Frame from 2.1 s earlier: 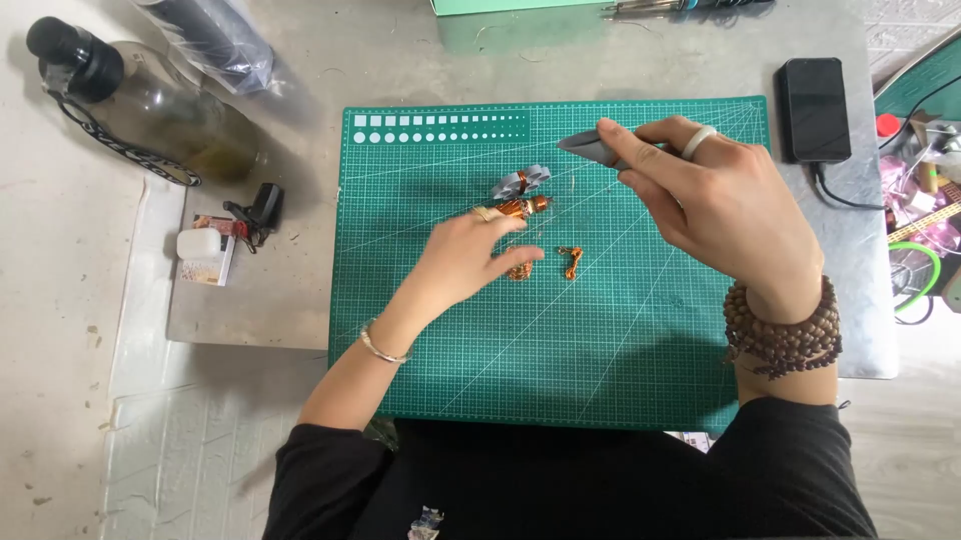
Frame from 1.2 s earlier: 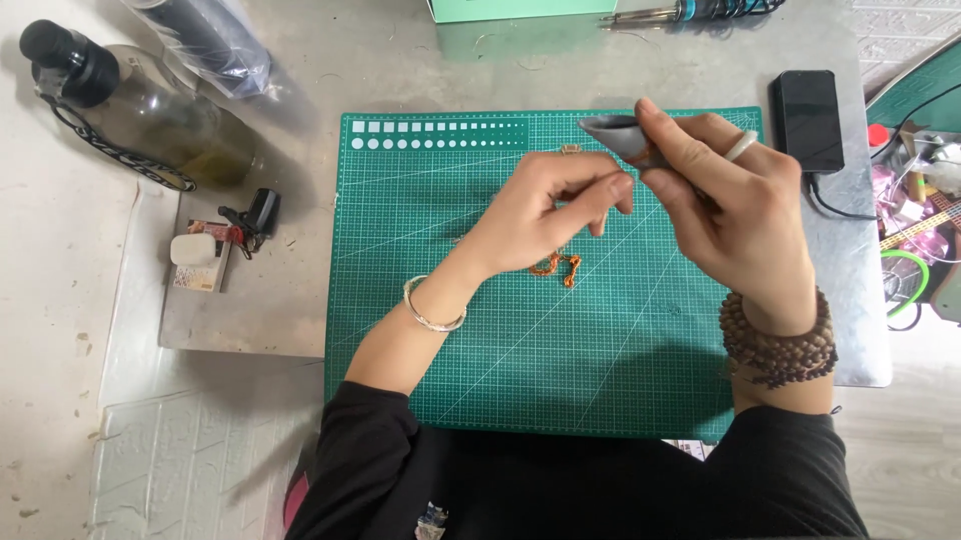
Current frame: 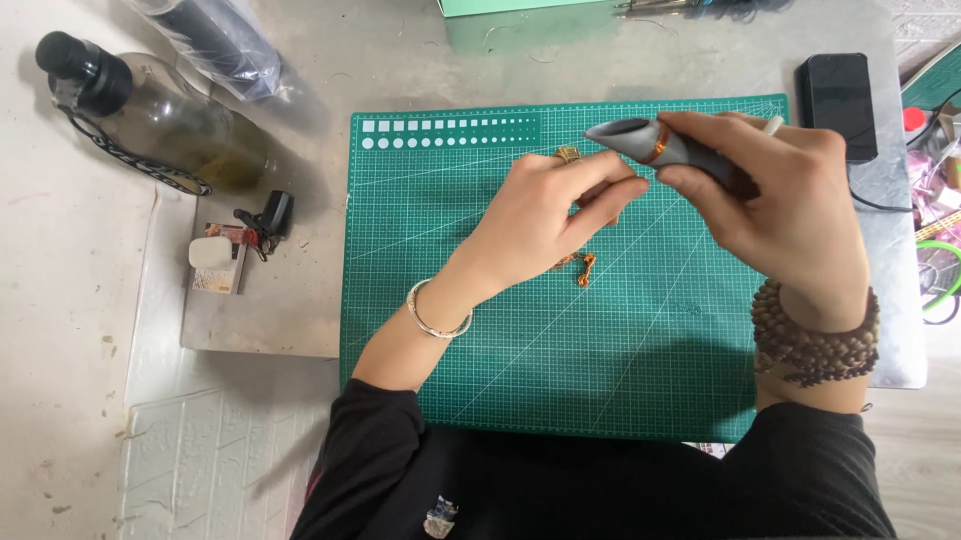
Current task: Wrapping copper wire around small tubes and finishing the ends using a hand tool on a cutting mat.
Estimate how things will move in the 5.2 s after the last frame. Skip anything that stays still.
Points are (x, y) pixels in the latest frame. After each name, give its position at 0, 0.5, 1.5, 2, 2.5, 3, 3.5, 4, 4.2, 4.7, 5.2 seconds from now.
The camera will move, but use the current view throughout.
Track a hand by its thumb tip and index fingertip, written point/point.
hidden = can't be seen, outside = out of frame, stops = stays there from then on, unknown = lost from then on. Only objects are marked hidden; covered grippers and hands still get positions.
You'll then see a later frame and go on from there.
gray tube wrapped with copper wire: (679, 150) (647, 252) (660, 200) (655, 250) (703, 216) (650, 187) (689, 248) (695, 154) (731, 226) (682, 169) (693, 261)
loose coil of copper wire: (563, 261) (538, 257) hidden hidden (546, 280) hidden hidden hidden hidden hidden hidden
left hand: (639, 192)/(622, 200) (600, 208)/(566, 224) (632, 240)/(604, 247) (621, 210)/(597, 222) (627, 222)/(631, 216) (636, 221)/(612, 226) (629, 208)/(613, 218) (656, 234)/(631, 230) (634, 221)/(630, 219) (644, 227)/(624, 226) (631, 213)/(619, 217)
right hand: (663, 176)/(667, 117) (655, 277)/(626, 229) (657, 224)/(650, 175) (666, 278)/(636, 235) (692, 247)/(679, 188) (645, 209)/(638, 162) (688, 287)/(663, 229) (677, 178)/(688, 125) (724, 253)/(708, 202) (673, 194)/(674, 142) (694, 295)/(661, 238)

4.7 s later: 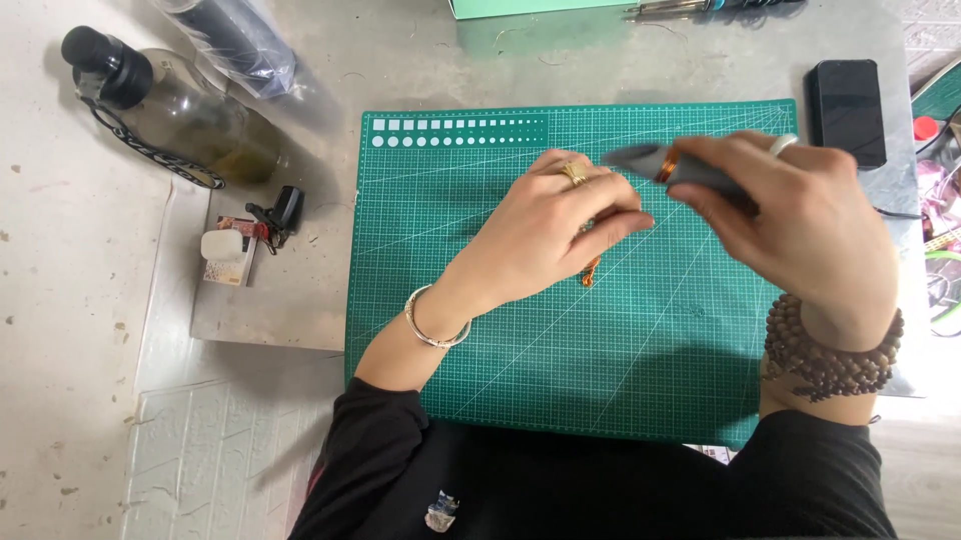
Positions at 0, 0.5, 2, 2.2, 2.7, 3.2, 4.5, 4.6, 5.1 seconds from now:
gray tube wrapped with copper wire: (685, 170) (694, 259) (710, 259) (662, 233) (684, 290) (703, 252) (708, 256) (676, 268) (718, 192)
left hand: (646, 226)/(626, 224) (633, 211)/(622, 215) (640, 219)/(625, 231) (632, 225)/(605, 241) (635, 231)/(611, 241) (633, 229)/(618, 236) (635, 219)/(639, 224) (630, 219)/(626, 220) (633, 217)/(649, 211)
right hand: (676, 194)/(678, 143) (694, 293)/(663, 237) (706, 291)/(681, 241) (660, 258)/(644, 216) (696, 319)/(654, 273) (696, 286)/(681, 233) (703, 293)/(677, 233) (688, 297)/(655, 249) (698, 215)/(694, 165)

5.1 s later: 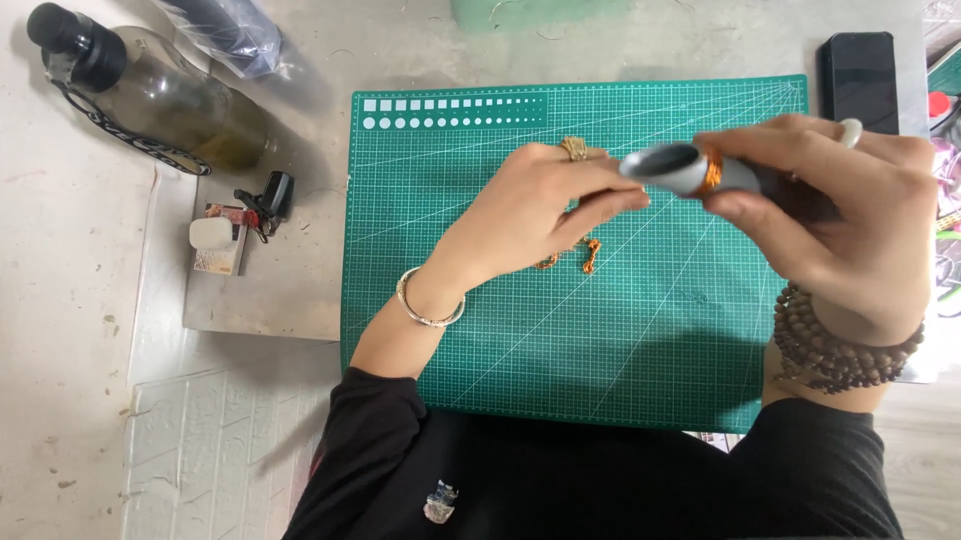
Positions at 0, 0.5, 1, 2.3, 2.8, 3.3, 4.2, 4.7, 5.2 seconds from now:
gray tube wrapped with copper wire: (730, 175) (712, 317) (718, 323) (694, 248) (683, 154) (701, 205) (694, 157) (684, 285) (694, 159)
loose coil of copper wire: (547, 261) (539, 264) (525, 265) (549, 269) hidden hidden (571, 228) (578, 244) (573, 255)
left hand: (638, 203)/(655, 196) (599, 266)/(628, 260) (625, 252)/(615, 266) (620, 191)/(608, 204) (637, 219)/(619, 226) (626, 206)/(636, 202) (629, 223)/(620, 233) (615, 198)/(599, 215) (621, 226)/(615, 231)
right hand: (709, 201)/(704, 147) (729, 356)/(677, 298) (732, 363)/(686, 309) (698, 287)/(673, 231) (667, 182)/(683, 130) (693, 239)/(691, 180) (682, 180)/(695, 136) (694, 322)/(657, 275) (677, 183)/(695, 134)

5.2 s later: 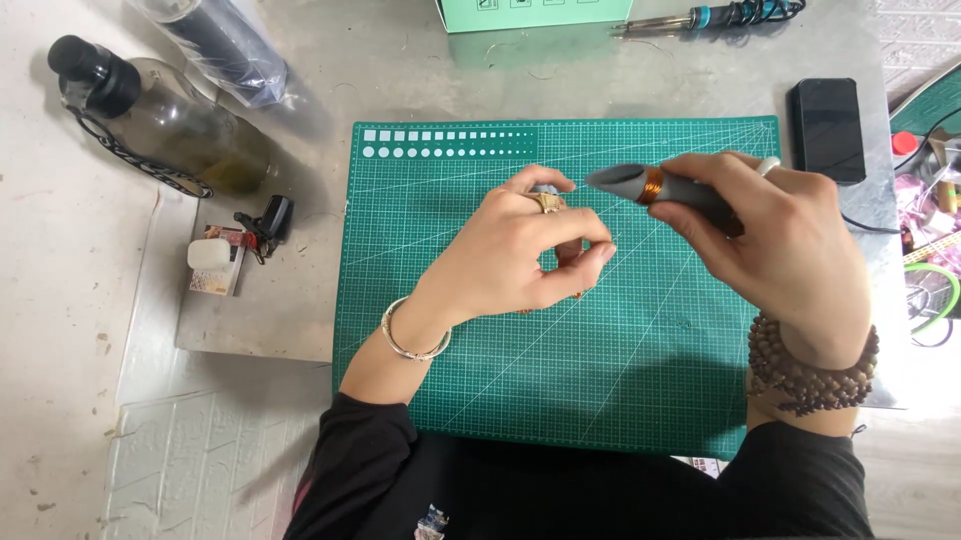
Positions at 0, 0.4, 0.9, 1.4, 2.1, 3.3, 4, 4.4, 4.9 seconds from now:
gray tube wrapped with copper wire: (674, 191) (709, 285) (678, 185) (657, 310) (657, 291) (718, 180) (679, 186) (658, 284) (681, 263)
loose coil of copper wire: (563, 277) (560, 286) (558, 285) (556, 284) (561, 274) (505, 302) (510, 309) (546, 286) (593, 257)
left hand: (608, 251)/(602, 256) (616, 250)/(610, 263) (606, 241)/(602, 251) (613, 246)/(591, 257) (615, 246)/(597, 249) (617, 246)/(606, 257) (620, 244)/(614, 246) (615, 218)/(598, 233) (617, 230)/(604, 241)
right hand: (660, 212)/(675, 168) (707, 320)/(674, 274) (664, 207)/(675, 166) (661, 341)/(630, 307) (657, 321)/(626, 287) (701, 203)/(701, 155) (660, 210)/(674, 163) (666, 320)/(633, 270) (681, 299)/(657, 244)

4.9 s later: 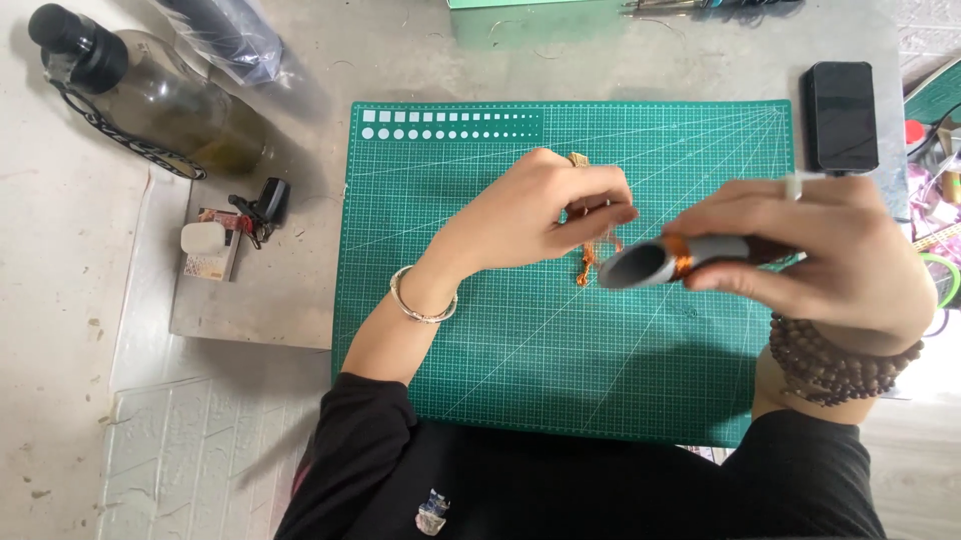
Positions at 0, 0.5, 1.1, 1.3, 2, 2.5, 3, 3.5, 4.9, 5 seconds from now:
gray tube wrapped with copper wire: (698, 252) (729, 152) (687, 176) (717, 201) (717, 154) (663, 207) (698, 156) (716, 198) (737, 177) (737, 175)
loose coil of copper wire: (605, 245) (597, 259) (601, 254) (603, 253) (607, 247) (598, 236) (588, 225) (578, 213) (550, 240) (560, 238)
left hand: (632, 217)/(617, 229) (635, 218)/(624, 226) (627, 224)/(621, 224) (632, 230)/(631, 231) (633, 224)/(624, 230) (626, 214)/(610, 218) (638, 217)/(622, 224) (630, 215)/(616, 223) (602, 239)/(580, 260) (600, 241)/(577, 264)
right hand: (698, 290)/(674, 232) (706, 174)/(713, 130) (679, 198)/(681, 158) (709, 221)/(702, 180) (693, 179)/(715, 127) (657, 229)/(655, 189) (674, 173)/(689, 130) (702, 215)/(694, 181) (753, 175)/(724, 129) (747, 166)/(728, 128)

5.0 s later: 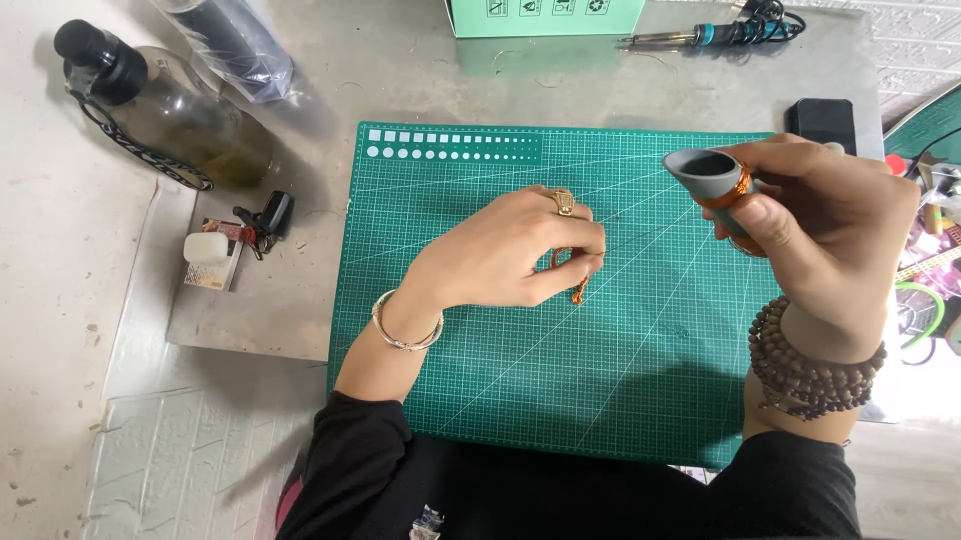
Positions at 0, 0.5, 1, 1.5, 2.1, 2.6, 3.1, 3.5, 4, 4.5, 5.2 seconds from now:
gray tube wrapped with copper wire: (728, 204) (661, 312) (722, 234) (714, 135) (713, 149) (766, 154) (742, 128) (741, 128) (700, 159) (655, 184) (683, 198)
loose coil of copper wire: (562, 258) (591, 238) (605, 249) (613, 246) (567, 252) (565, 253) (618, 324) (600, 284) (573, 225) (515, 326) (559, 316)
left hand: (599, 262)/(577, 283) (591, 229)/(571, 249) (615, 235)/(600, 251) (605, 245)/(586, 267) (610, 260)/(585, 275) (607, 263)/(574, 279) (625, 311)/(587, 324) (625, 325)/(591, 336) (626, 225)/(618, 166) (620, 212)/(617, 219) (618, 225)/(616, 228)
right hand: (738, 196)/(720, 160) (665, 342)/(636, 311) (723, 250)/(689, 226) (700, 137)/(717, 116) (699, 155)/(719, 133) (793, 137)/(775, 115) (748, 118)/(743, 76) (733, 116)/(744, 97) (685, 165)/(706, 128) (631, 191)/(664, 152) (661, 211)/(688, 162)

